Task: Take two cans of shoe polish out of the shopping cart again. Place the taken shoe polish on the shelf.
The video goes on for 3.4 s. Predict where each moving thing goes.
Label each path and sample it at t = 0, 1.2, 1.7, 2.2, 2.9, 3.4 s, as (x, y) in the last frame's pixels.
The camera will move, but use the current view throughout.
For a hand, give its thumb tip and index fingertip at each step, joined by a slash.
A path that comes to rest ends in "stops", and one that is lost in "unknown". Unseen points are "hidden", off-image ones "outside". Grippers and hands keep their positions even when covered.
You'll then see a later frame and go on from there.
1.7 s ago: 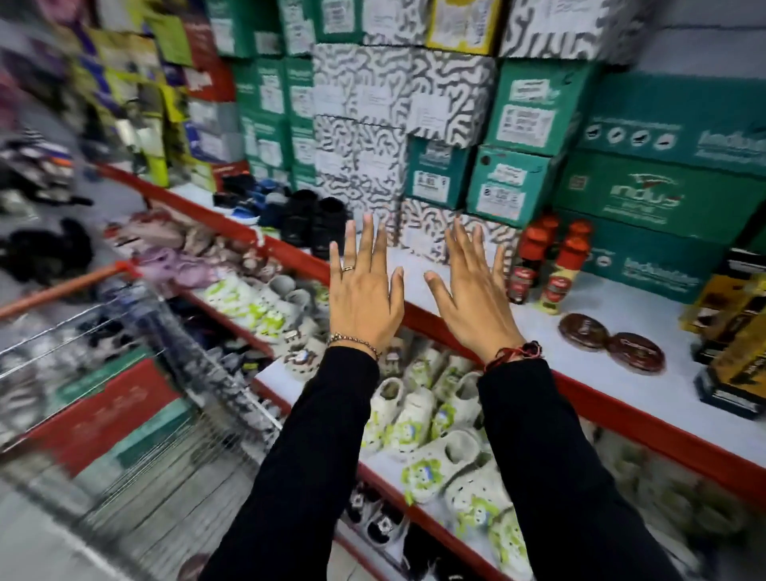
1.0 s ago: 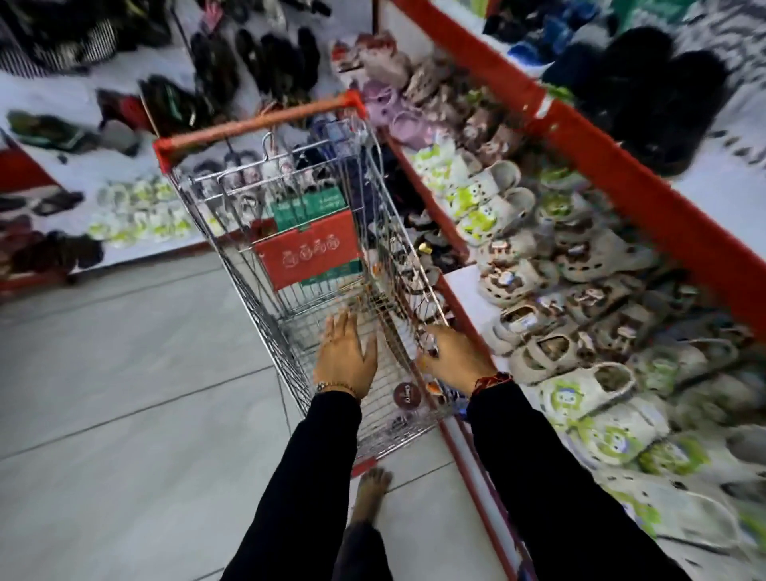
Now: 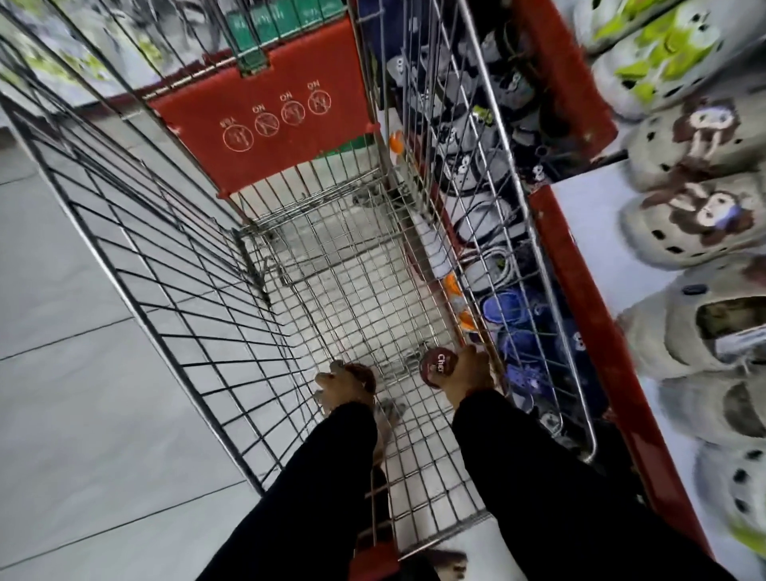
round maroon Cherry shoe polish tin: (359, 379) (455, 438) hidden hidden hidden hidden
left hand: (369, 387)/(336, 370) (420, 479)/(381, 414) unknown
right hand: (428, 376)/(460, 359) (645, 476)/(642, 422) unknown

